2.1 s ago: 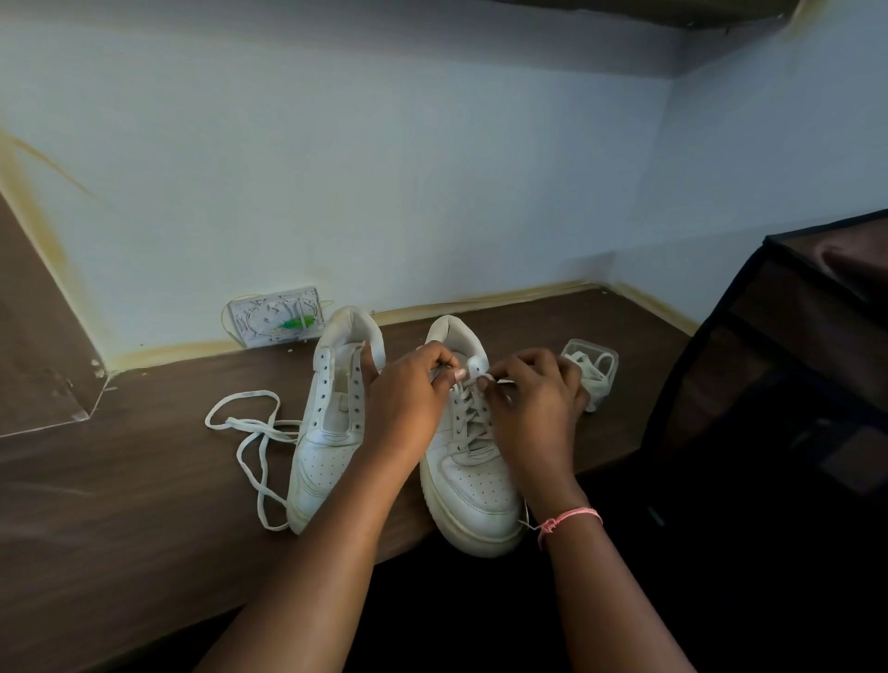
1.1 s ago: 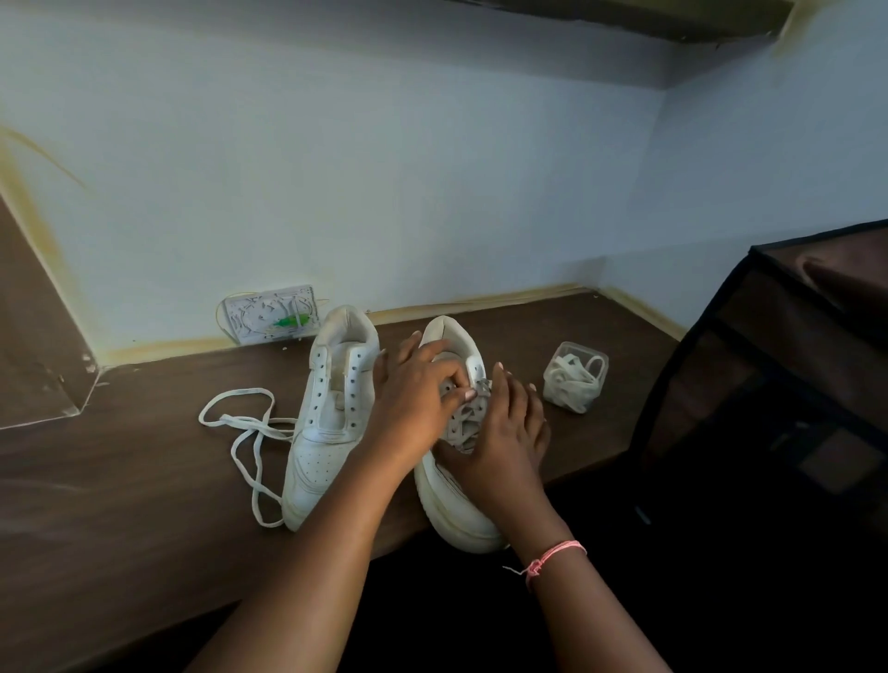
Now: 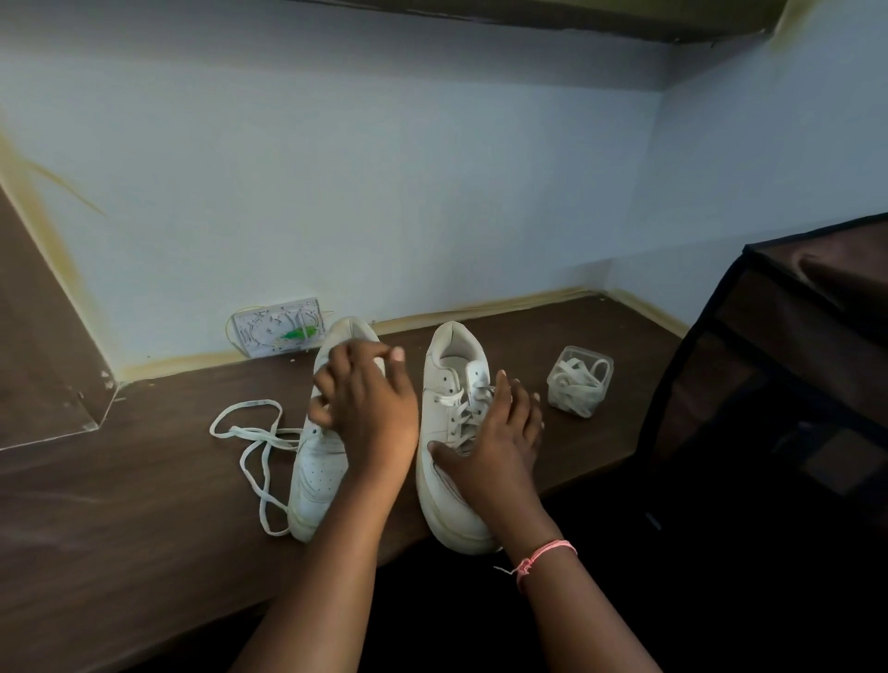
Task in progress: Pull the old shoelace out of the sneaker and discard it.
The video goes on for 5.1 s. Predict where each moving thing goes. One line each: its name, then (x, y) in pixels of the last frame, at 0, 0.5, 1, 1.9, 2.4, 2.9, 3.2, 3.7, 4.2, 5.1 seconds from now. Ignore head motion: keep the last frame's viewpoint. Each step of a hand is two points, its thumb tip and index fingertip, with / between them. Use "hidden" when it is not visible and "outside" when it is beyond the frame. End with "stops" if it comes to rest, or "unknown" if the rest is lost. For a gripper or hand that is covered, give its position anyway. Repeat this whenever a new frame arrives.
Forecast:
left hand: (394, 348)/(387, 356) (367, 344)/(373, 352) (454, 374)/(447, 383) (377, 353)/(383, 368) (379, 354)/(392, 361) (350, 347)/(355, 353) (407, 372)/(378, 358) (473, 400)/(459, 390) (463, 403)/(466, 388) (452, 382)/(447, 383)
right hand: (431, 435)/(509, 367) (430, 436)/(508, 366) (430, 435)/(508, 366) (429, 435)/(512, 365) (430, 439)/(474, 381) (429, 439)/(483, 383) (428, 439)/(492, 382) (467, 407)/(492, 381) (449, 415)/(496, 377) (428, 433)/(504, 374)

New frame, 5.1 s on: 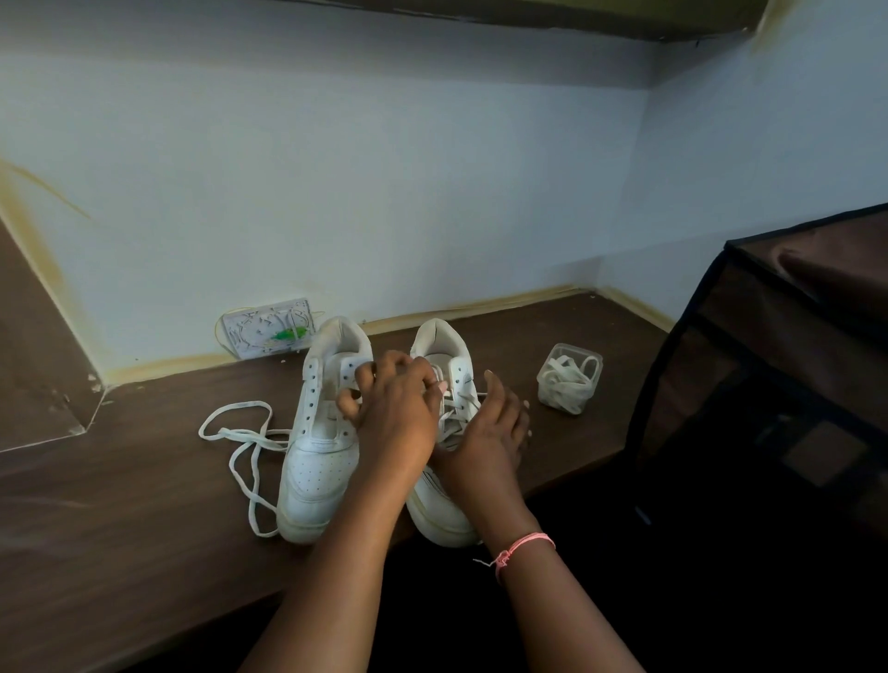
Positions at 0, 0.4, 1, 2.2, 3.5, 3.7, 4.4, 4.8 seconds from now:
left hand: (441, 381)/(436, 382) (434, 346)/(413, 361) (405, 337)/(390, 350) (432, 386)/(434, 385) (408, 374)/(408, 380) (407, 375)/(407, 383) (426, 378)/(448, 340) (431, 364)/(429, 369)
right hand: (418, 431)/(493, 371) (415, 435)/(492, 370) (414, 435)/(492, 371) (413, 433)/(478, 381) (419, 440)/(471, 386) (420, 439)/(465, 387) (451, 415)/(452, 394) (472, 397)/(476, 397)

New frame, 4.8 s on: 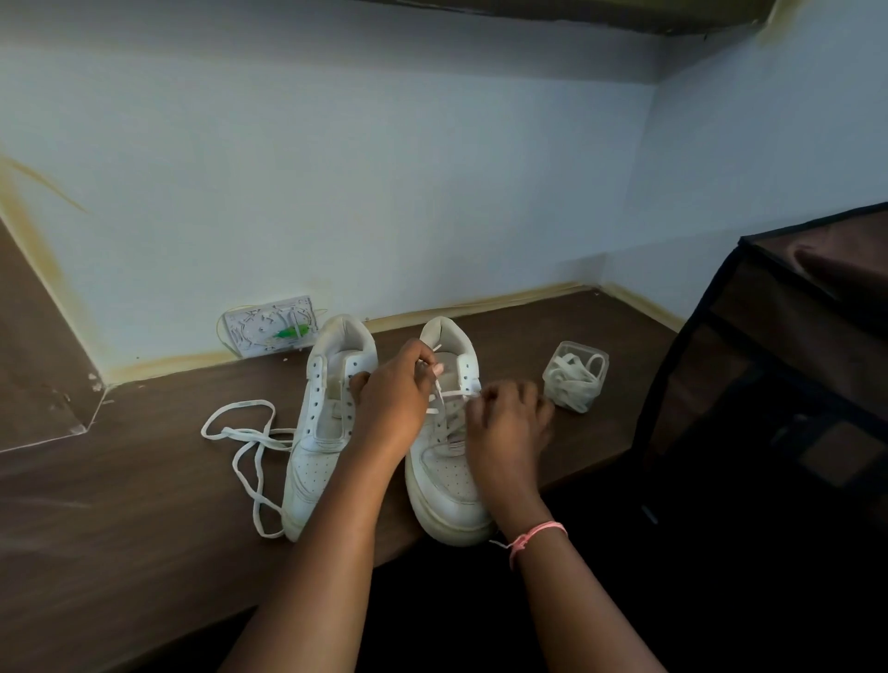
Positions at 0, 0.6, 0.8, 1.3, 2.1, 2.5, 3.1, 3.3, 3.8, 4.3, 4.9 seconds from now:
white shoelace: (450, 413) (458, 415) (452, 416) (456, 417) (452, 421) (465, 413) (455, 429) (455, 427) (459, 436) (459, 429) (457, 428)
left hand: (437, 362)/(435, 367) (442, 360)/(437, 366) (442, 360)/(438, 365) (442, 359)/(438, 365) (445, 364)/(440, 366) (445, 364)/(441, 367) (435, 370)/(434, 366) (451, 408)/(443, 399) (458, 413)/(454, 416) (455, 399)/(439, 402) (450, 393)/(436, 397)
right hand: (478, 396)/(482, 396) (503, 384)/(504, 389) (459, 388)/(472, 384) (476, 385)/(485, 386) (463, 392)/(482, 389) (525, 377)/(539, 377) (503, 393)/(510, 375) (455, 420)/(476, 382) (421, 442)/(496, 376) (419, 444)/(509, 377) (415, 447)/(508, 377)

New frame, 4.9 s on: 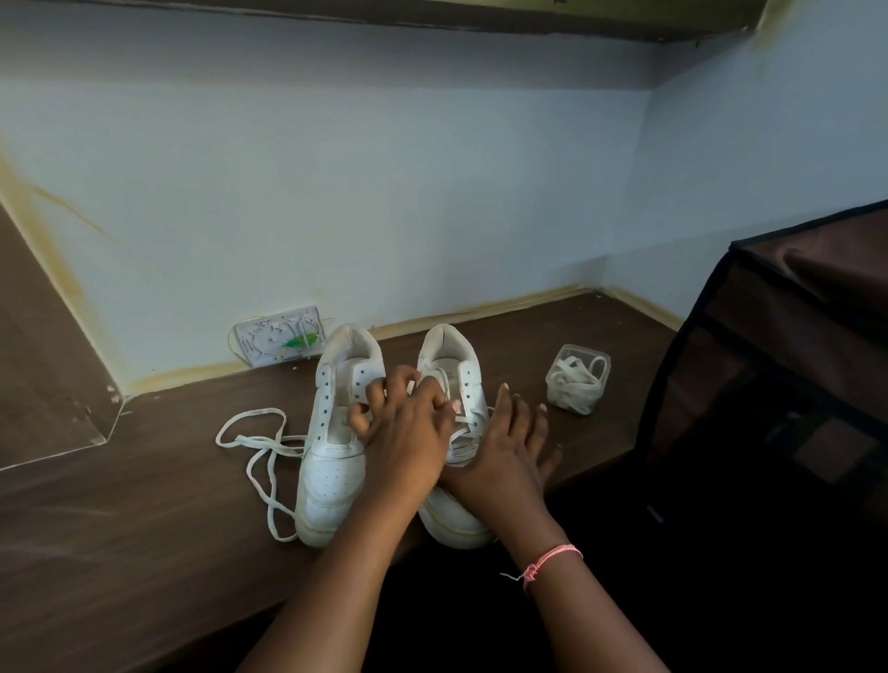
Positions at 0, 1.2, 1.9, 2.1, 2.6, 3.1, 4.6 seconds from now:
white shoelace: (462, 432) (449, 424) (447, 433) (448, 436) (454, 428) (441, 433) (455, 431)
left hand: (454, 398)/(441, 402) (427, 385)/(428, 386) (424, 397)/(454, 366) (448, 380)/(451, 363) (445, 376)/(436, 372) stops
right hand: (422, 451)/(511, 381) (418, 455)/(506, 385) (459, 421)/(462, 401) (457, 424)/(459, 417) (470, 408)/(484, 398) (451, 408)/(467, 392) (478, 401)/(488, 403)

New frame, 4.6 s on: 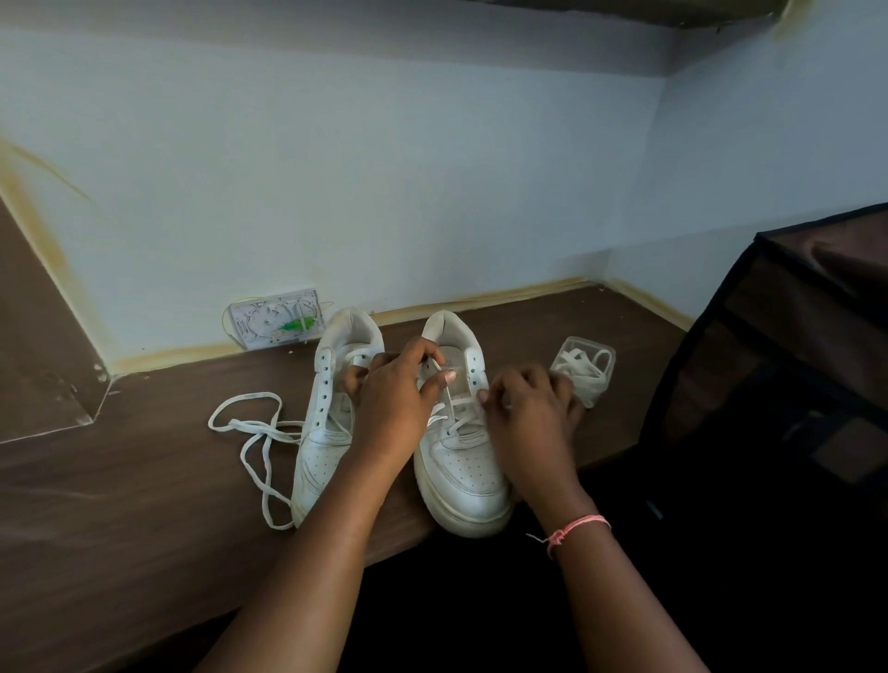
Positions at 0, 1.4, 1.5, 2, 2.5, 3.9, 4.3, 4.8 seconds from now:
white shoelace: (459, 420) (460, 424) (460, 424) (480, 425) (459, 421) (471, 418) (443, 418) (431, 417)
left hand: (450, 364)/(439, 357) (449, 412)/(432, 411) (437, 409)/(431, 415) (480, 412)/(470, 412) (425, 389)/(433, 378) (470, 397)/(451, 406) (415, 358)/(398, 367) (349, 353)/(355, 357)
right hand: (483, 391)/(493, 393) (504, 406)/(509, 393) (472, 424)/(475, 403) (443, 456)/(505, 388) (424, 453)/(510, 384) stops

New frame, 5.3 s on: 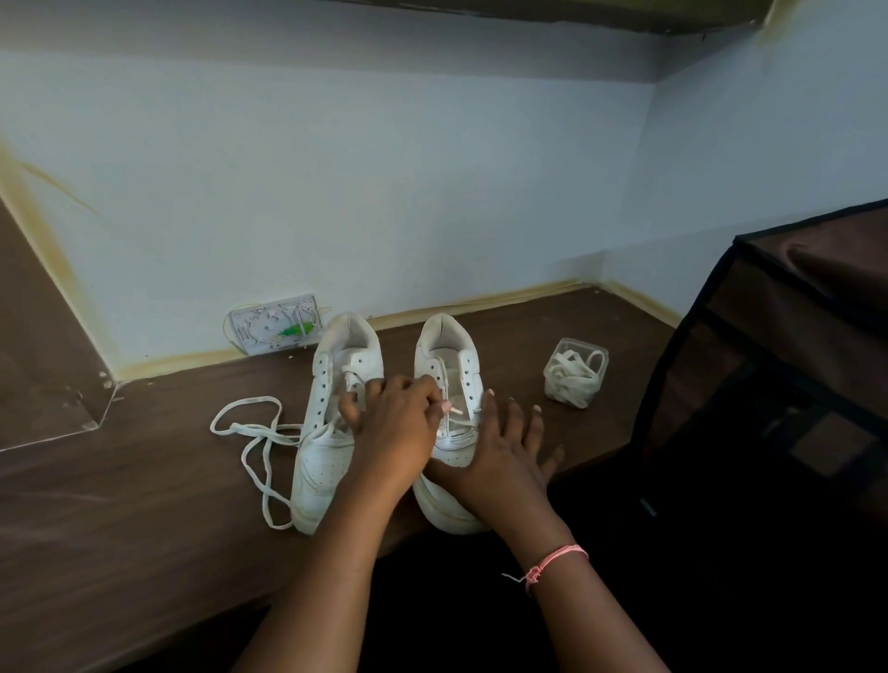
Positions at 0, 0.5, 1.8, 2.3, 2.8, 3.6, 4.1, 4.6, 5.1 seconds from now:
white shoelace: (454, 422) (457, 420) (457, 423) (502, 408) (496, 407) (467, 420) (482, 410) (470, 420) (504, 431)
left hand: (445, 394)/(439, 398) (432, 372)/(435, 342) (460, 376)/(445, 372) (459, 376)/(443, 374) (456, 375)/(443, 373) (460, 378)/(444, 377) (459, 377)/(444, 376) (459, 377)/(445, 375) (466, 386)/(455, 368)
right hand: (417, 450)/(496, 383) (458, 423)/(460, 413) (467, 426)/(474, 413) (562, 390)/(566, 389) (543, 385)/(551, 391) (487, 398)/(496, 400) (503, 391)/(509, 389) (488, 397)/(495, 400) (509, 403)/(513, 410)

